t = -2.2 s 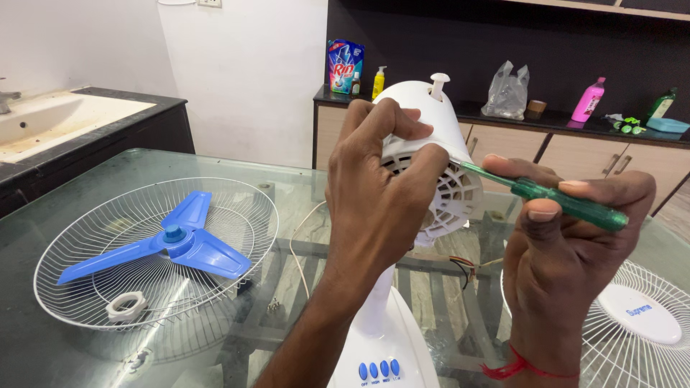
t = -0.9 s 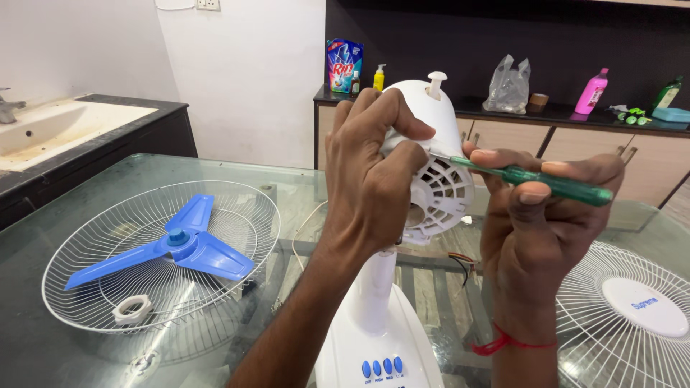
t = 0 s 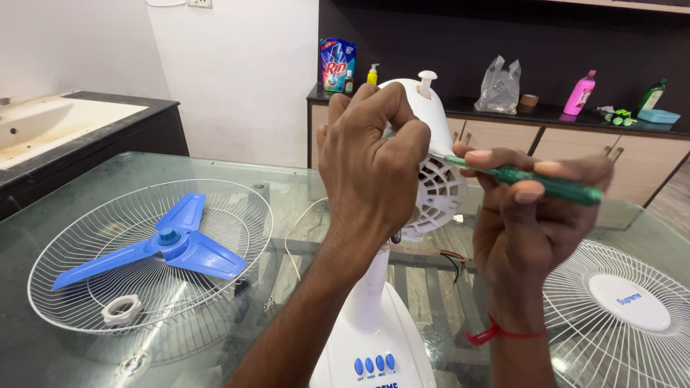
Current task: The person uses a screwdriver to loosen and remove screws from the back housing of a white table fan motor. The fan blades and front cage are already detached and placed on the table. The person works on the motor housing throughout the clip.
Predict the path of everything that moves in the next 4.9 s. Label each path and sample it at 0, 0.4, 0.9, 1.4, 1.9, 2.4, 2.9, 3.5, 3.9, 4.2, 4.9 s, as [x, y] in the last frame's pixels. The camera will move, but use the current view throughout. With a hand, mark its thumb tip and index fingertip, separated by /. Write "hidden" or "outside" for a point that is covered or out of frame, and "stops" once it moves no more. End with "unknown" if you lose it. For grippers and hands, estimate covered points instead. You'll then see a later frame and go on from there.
green-handled screwdriver: [522, 178] [565, 159] [468, 84] [436, 84] [431, 88] [424, 90] [420, 93] [460, 56] [488, 87] [509, 115] [495, 226]
white table fan motor housing: [427, 153] [430, 154] [424, 158] [429, 156] [427, 159] [426, 161] [424, 163] [421, 161] [414, 154] [404, 155] [405, 159]
left hand: [411, 134]/[399, 151] [413, 135]/[403, 151] [412, 137]/[410, 84] [411, 140]/[402, 81] [411, 142]/[406, 89] [410, 143]/[409, 95] [407, 151]/[407, 96] [408, 149]/[398, 105] [395, 179]/[401, 125] [377, 196]/[372, 141] [380, 214]/[354, 206]
right hand: [535, 190]/[545, 174] [595, 162]/[594, 147] [482, 53]/[489, 31] [440, 54]/[438, 40] [425, 65]/[421, 41] [420, 72]/[410, 52] [420, 74]/[405, 72] [453, 10]/[454, 7] [485, 44]/[488, 10] [521, 77]/[555, 31] [500, 214]/[498, 204]

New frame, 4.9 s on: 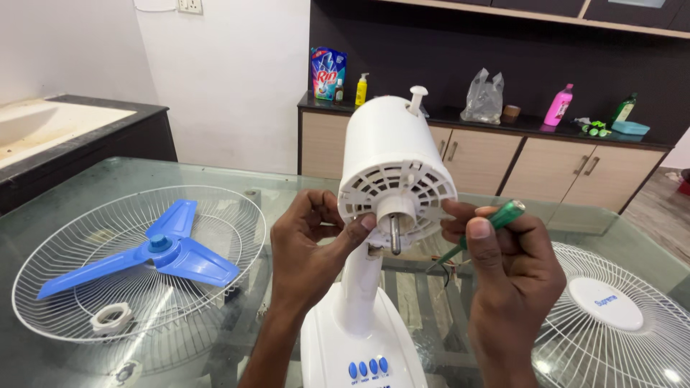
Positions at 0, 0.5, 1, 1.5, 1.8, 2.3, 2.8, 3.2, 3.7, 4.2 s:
green-handled screwdriver: [477, 232] [471, 222] [474, 210] [562, 257] [513, 296] [363, 310] [347, 264] [334, 234] [336, 251] [337, 255]
white table fan motor housing: [394, 168] [381, 162] [356, 163] [355, 172] [352, 173] [349, 184] [349, 184] [350, 179] [349, 173] [347, 172]
left hand: [370, 220]/[345, 213] [383, 220]/[354, 218] [402, 227]/[365, 240] [373, 245]/[355, 244] [363, 247]/[352, 245] [376, 279]/[377, 278] [351, 243]/[372, 240] [337, 225]/[353, 221] [351, 254]/[355, 237] [356, 258]/[354, 236]
right hand: [481, 220]/[479, 211] [480, 207]/[477, 198] [490, 197]/[482, 189] [585, 244]/[567, 253] [510, 309]/[537, 295] [351, 353]/[346, 328] [425, 240]/[459, 202] [395, 247]/[439, 181] [389, 244]/[436, 188] [385, 241]/[434, 191]

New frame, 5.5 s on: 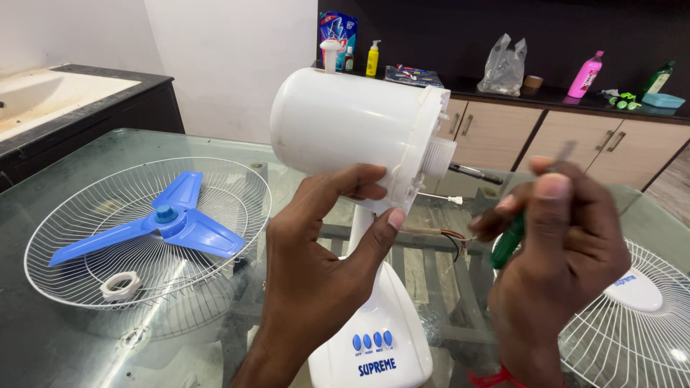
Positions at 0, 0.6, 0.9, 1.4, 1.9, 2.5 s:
green-handled screwdriver: [528, 210] [460, 236] [454, 237] [454, 231] [467, 214] [467, 219]
left hand: [399, 217]/[380, 171] [414, 220]/[378, 178] [410, 220]/[373, 177] [404, 217]/[369, 176] [408, 210]/[372, 188] [404, 216]/[375, 189]
right hand: [542, 183]/[527, 171] [438, 218]/[441, 204] [440, 218]/[435, 206] [440, 216]/[432, 201] [438, 197]/[439, 180] [438, 200]/[439, 195]

